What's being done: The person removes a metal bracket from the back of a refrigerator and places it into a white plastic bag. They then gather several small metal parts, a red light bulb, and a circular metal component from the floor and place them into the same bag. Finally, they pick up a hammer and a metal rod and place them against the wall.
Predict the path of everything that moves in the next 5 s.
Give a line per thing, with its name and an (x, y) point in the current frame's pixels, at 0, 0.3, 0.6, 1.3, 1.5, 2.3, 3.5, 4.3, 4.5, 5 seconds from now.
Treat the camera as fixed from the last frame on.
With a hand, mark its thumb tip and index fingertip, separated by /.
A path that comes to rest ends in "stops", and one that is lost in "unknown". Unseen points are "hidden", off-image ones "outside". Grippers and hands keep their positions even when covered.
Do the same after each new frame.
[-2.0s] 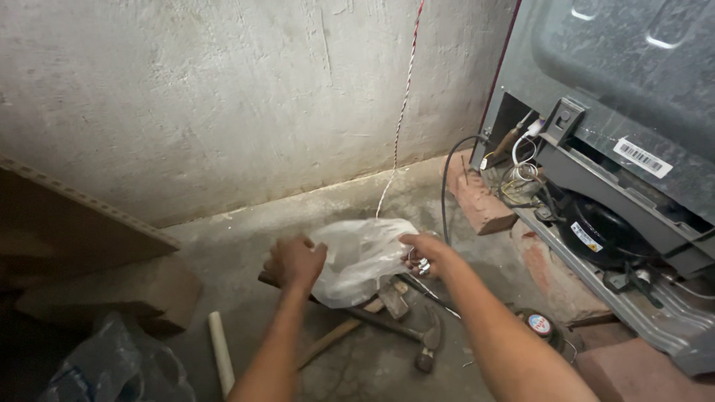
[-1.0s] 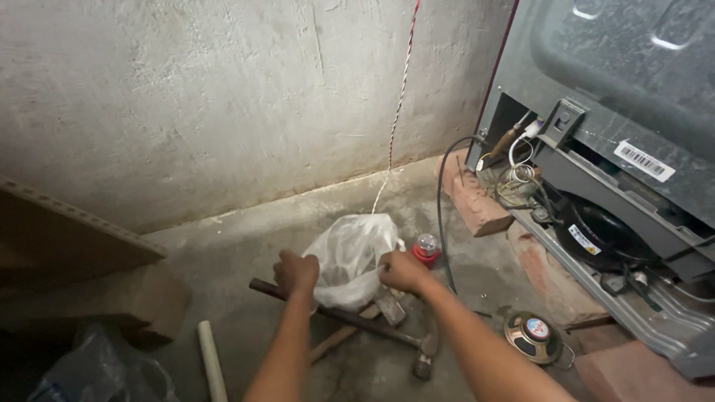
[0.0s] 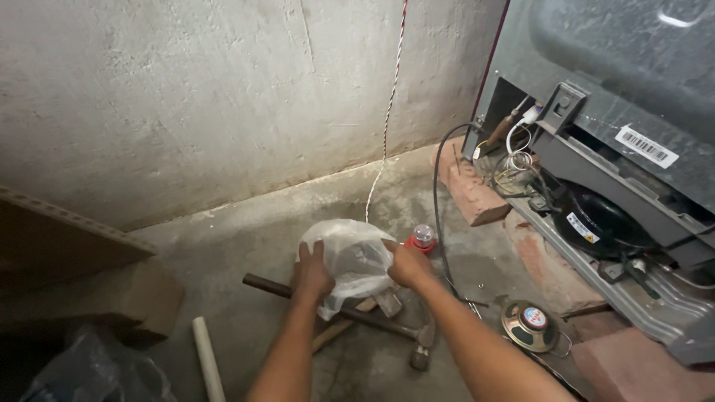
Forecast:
small metal clamps and coil: hidden hidden (395, 253) (381, 253) (378, 251) (352, 267) hidden (353, 275) stops
left hand: (324, 277)/(320, 240) (331, 277)/(328, 241) (349, 263)/(349, 248) (377, 264)/(376, 253) (362, 255)/(367, 255) (352, 268)/(352, 266) (360, 252)/(345, 225) (440, 235)/(429, 208) (462, 240)/(451, 210) (492, 265)/(483, 237)
right hand: (396, 266)/(384, 239) (399, 247)/(398, 242) (392, 231)/(389, 235) (409, 217)/(382, 236) (412, 219)/(382, 238) (418, 226)/(382, 238) (377, 274)/(372, 237) (465, 256)/(467, 221) (485, 261)/(489, 225) (523, 288)/(525, 249)

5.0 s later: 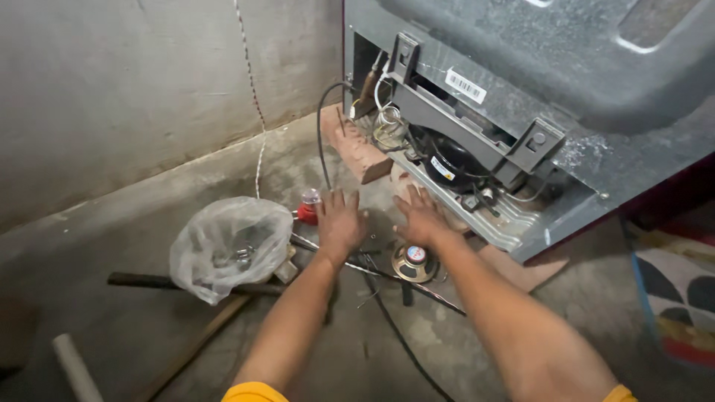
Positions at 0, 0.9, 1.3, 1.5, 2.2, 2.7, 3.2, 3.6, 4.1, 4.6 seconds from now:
thin bent metal wire pieces: hidden (369, 287) (369, 287) (369, 287) (369, 287) (369, 287) (369, 287) (362, 273) (364, 276) (359, 249)
left hand: (366, 216)/(355, 192) (367, 238)/(369, 233) (366, 241)/(369, 237) (368, 247)/(368, 241) (379, 224)/(382, 222) (357, 243)/(356, 240) (349, 249)/(353, 244) (354, 235)/(352, 233) (359, 254)/(352, 255) (359, 241)/(354, 245)
right hand: (396, 232)/(395, 197) (404, 250)/(394, 220) (404, 250)/(393, 225) (401, 241)/(394, 225) (393, 221)/(387, 223) (381, 231)/(379, 229) (378, 243)/(381, 245) (373, 249)/(377, 248) (370, 254)/(372, 251) (366, 244)/(361, 243)

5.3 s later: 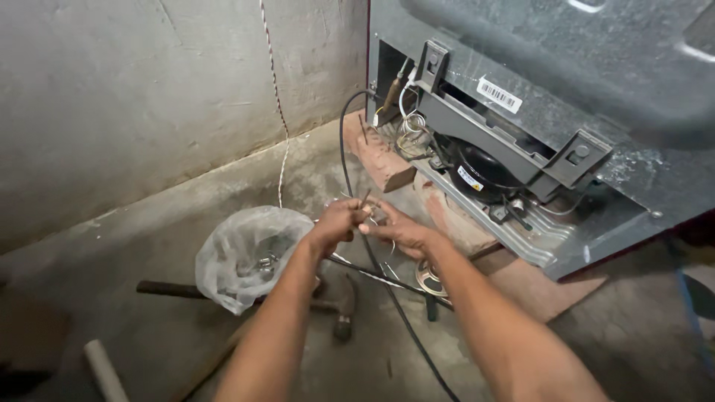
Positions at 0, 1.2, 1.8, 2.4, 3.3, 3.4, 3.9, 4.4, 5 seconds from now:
thin bent metal wire pieces: (371, 219) (358, 183) (380, 192) (395, 185) (391, 156) (388, 157) (372, 153) (370, 161) (371, 177)
left hand: (368, 213)/(369, 216) (330, 197)/(329, 209) (375, 208)/(377, 213) (392, 199)/(379, 209) (397, 168)/(381, 160) (386, 159)/(374, 165) (368, 180)/(360, 182) (380, 183)/(367, 175) (369, 192)/(373, 160)
right hand: (364, 230)/(363, 201) (391, 193)/(385, 199) (413, 157)/(386, 162) (431, 154)/(418, 167) (418, 138)/(369, 144) (417, 137)/(367, 146) (357, 156)/(359, 155) (389, 129)/(374, 149) (403, 128)/(382, 156)

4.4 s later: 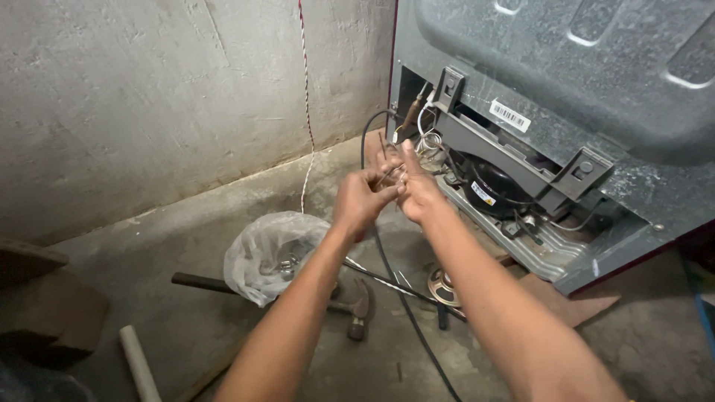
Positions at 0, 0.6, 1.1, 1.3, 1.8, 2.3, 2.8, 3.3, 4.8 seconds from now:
thin bent metal wire pieces: (392, 170) (393, 185) (360, 192) (329, 206) (296, 251) (294, 257) stops
left hand: (400, 189)/(389, 182) (391, 197)/(395, 168) (353, 198)/(350, 188) (317, 216)/(312, 215) (284, 267)/(280, 263) (273, 263)/(278, 254) (277, 247)/(282, 242) (307, 235)/(310, 226) (440, 279)/(426, 285)
right hand: (411, 142)/(395, 161) (423, 142)/(402, 167) (377, 158)/(365, 176) (362, 176)/(345, 204) (328, 206)/(314, 238) (326, 209)/(319, 239) (345, 205)/(334, 231) (378, 202)/(370, 223) (470, 263)/(470, 271)

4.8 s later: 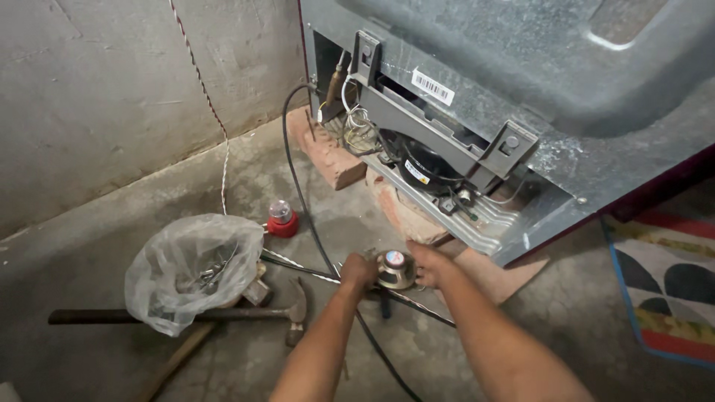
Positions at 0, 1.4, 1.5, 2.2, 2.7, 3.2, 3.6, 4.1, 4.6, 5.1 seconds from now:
small round speaker: (394, 268) (432, 201) (433, 199) (436, 196) (432, 203) (421, 202) (429, 194) (435, 182) (436, 176) (437, 172)
left hand: (379, 261)/(367, 269) (421, 188)/(406, 183) (421, 187)/(407, 183) (414, 188)/(413, 183) (410, 208)/(408, 198) (400, 221)/(400, 213) (408, 202)/(408, 193) (416, 187)/(405, 179) (421, 185)/(417, 177) (423, 184)/(417, 176)
right hand: (408, 240)/(410, 247) (468, 194)/(440, 205) (470, 194)/(441, 205) (482, 198)/(459, 196) (445, 206)/(446, 199) (436, 208)/(436, 191) (442, 200)/(445, 189) (451, 190)/(453, 189) (455, 183)/(451, 182) (461, 184)/(448, 189)

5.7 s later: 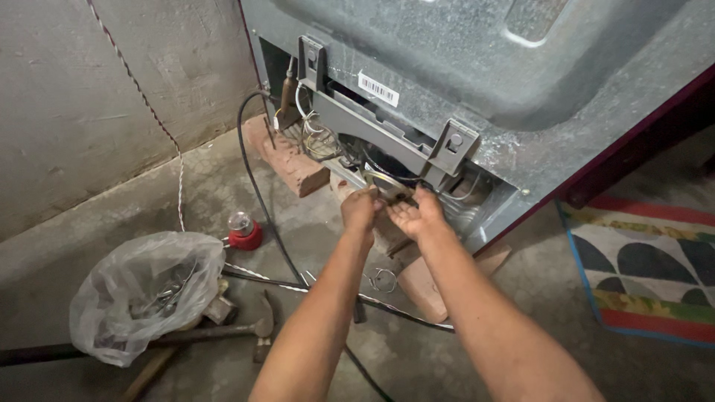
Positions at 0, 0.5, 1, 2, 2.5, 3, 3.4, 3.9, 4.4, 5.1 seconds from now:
small round speaker: (387, 184) (371, 199) (368, 197) (385, 193) (390, 186) stops
left hand: (375, 189)/(378, 190) (354, 192)/(362, 192) (357, 197)/(355, 181) (363, 183)/(361, 181) (366, 174)/(360, 162) (363, 173)/(361, 166) (342, 195)/(330, 175) (314, 222)/(294, 192) (335, 256)/(331, 247) (350, 288)/(340, 283)
right hand: (417, 189)/(406, 190) (391, 209)/(393, 196) (385, 211)/(393, 197) (402, 196)/(412, 191) (399, 202)/(406, 199) (391, 210)/(385, 208) (365, 212)/(366, 200) (338, 238)/(347, 200) (364, 262)/(363, 237) (377, 281)/(372, 262)

